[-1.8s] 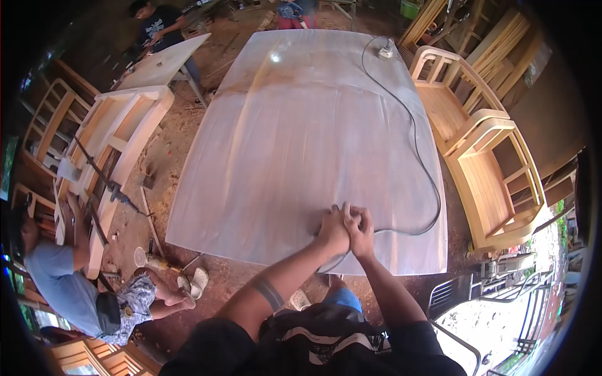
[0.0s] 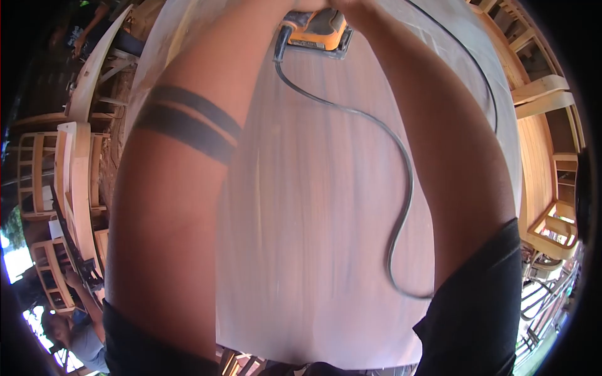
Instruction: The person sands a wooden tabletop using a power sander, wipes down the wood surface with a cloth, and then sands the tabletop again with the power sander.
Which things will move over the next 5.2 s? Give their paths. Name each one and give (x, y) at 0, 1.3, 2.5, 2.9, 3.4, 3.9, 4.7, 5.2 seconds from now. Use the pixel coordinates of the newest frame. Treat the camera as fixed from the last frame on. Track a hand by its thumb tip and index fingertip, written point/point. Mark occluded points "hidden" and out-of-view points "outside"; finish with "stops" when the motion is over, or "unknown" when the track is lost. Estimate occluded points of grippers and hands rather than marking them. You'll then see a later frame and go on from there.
orange and gray corded power sander: (315, 27) outside (271, 23) (264, 79) (279, 327) outside (229, 247) (206, 137)
left hand: (339, 7)/outside outside outside (276, 47)/(270, 31) (295, 311)/(278, 278) outside (236, 219)/(236, 184) unknown
right hand: outside outside outside (233, 16)/(249, 21) (247, 332)/(266, 297) outside (187, 213)/(211, 184) unknown

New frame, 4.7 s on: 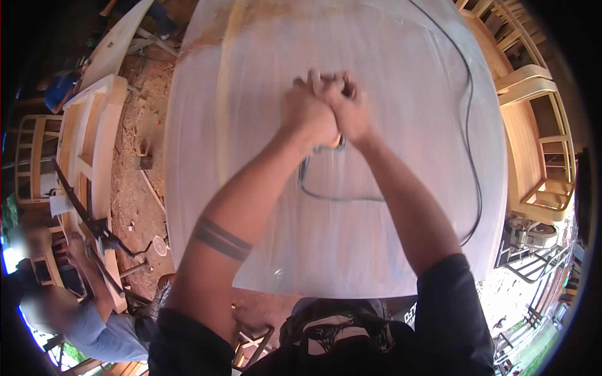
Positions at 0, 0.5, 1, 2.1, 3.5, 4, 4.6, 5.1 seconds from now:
orange and gray corded power sander: (325, 132) (301, 64) (284, 24) (295, 292) (274, 35) (249, 34) (235, 190) (233, 312)

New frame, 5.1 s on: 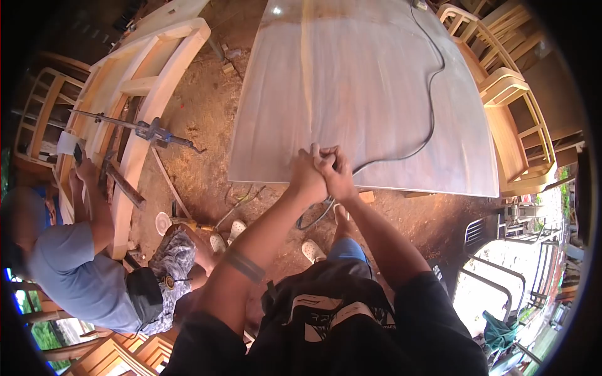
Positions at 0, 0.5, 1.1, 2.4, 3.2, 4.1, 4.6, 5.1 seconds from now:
orange and gray corded power sander: (323, 180) (307, 150) (304, 38) (264, 135) (228, 206) (205, 216) stops
left hand: (333, 167)/(328, 155) (314, 137)/(317, 122) (305, 28)/(306, 23) (272, 117)/(275, 106) (233, 209)/(233, 193) (205, 222)/(203, 203) (209, 222)/(208, 204) (210, 222)/(209, 206)
right hand: (315, 158)/(321, 153) (300, 120)/(307, 119) (298, 12)/(300, 18) (258, 102)/(265, 103) (340, 272)/(348, 272) (328, 264)/(327, 264) (323, 265)/(321, 266) (321, 278)/(320, 275)

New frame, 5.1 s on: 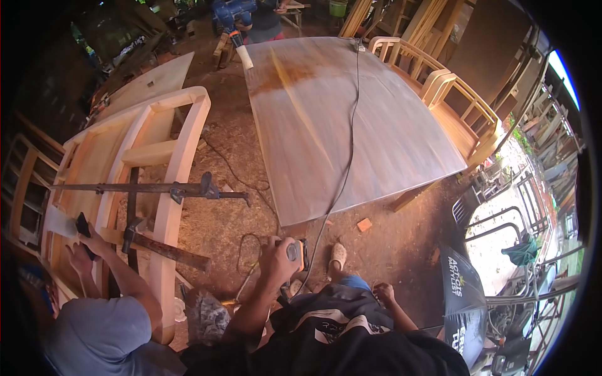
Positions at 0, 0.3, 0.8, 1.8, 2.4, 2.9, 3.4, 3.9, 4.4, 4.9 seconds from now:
orange and gray corded power sander: (295, 254) (297, 253) (292, 256) (298, 239) (318, 182) (341, 152) (342, 151) (323, 163) (286, 143) (274, 138)
left hand: (296, 259)/(293, 243) (298, 259)/(295, 242) (294, 261)/(291, 245) (298, 245)/(293, 230) (319, 190)/(311, 174) (342, 157)/(336, 143) (341, 154)/(335, 140) (319, 170)/(315, 149) (282, 149)/(272, 120) (266, 140)/(262, 111)
right hand: (377, 287)/(374, 286) (379, 286)/(375, 286) (370, 279)/(369, 282) (343, 204)/(348, 186) (417, 148)/(421, 141) (438, 145)/(446, 143) (446, 162)/(454, 159) (437, 163)/(445, 160) (293, 226)/(283, 211) (369, 175)/(376, 162)

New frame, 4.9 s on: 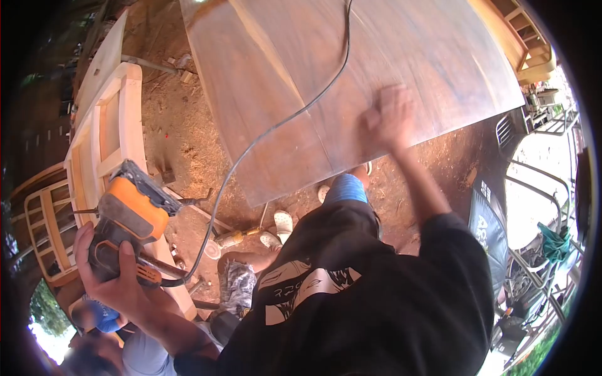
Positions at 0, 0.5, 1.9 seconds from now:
left hand: (119, 246)/(89, 227) (126, 252)/(95, 237) (243, 188)/(185, 168)
right hand: (364, 116)/(377, 90) (403, 122)/(419, 103) (447, 12)/(449, 3)

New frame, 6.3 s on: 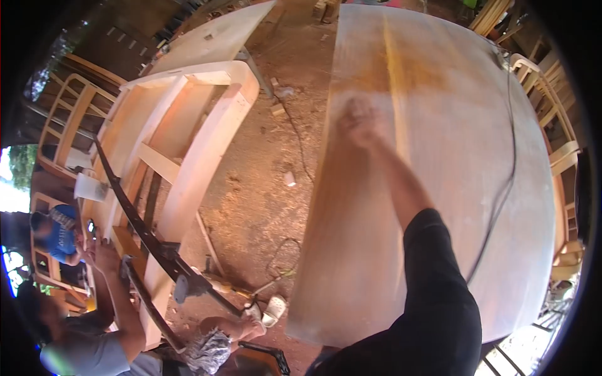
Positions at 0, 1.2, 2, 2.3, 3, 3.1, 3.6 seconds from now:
orange and gray corded power sander: (259, 361) (246, 360) outside outside outside outside outside
left hand: outside outside/(223, 361) outside outside outside outside outside
right hand: (346, 117)/(352, 101) (337, 242)/(345, 214) (380, 288)/(394, 263) (329, 324)/(331, 297) (463, 311)/(483, 294) (468, 304)/(489, 289) (415, 340)/(435, 320)

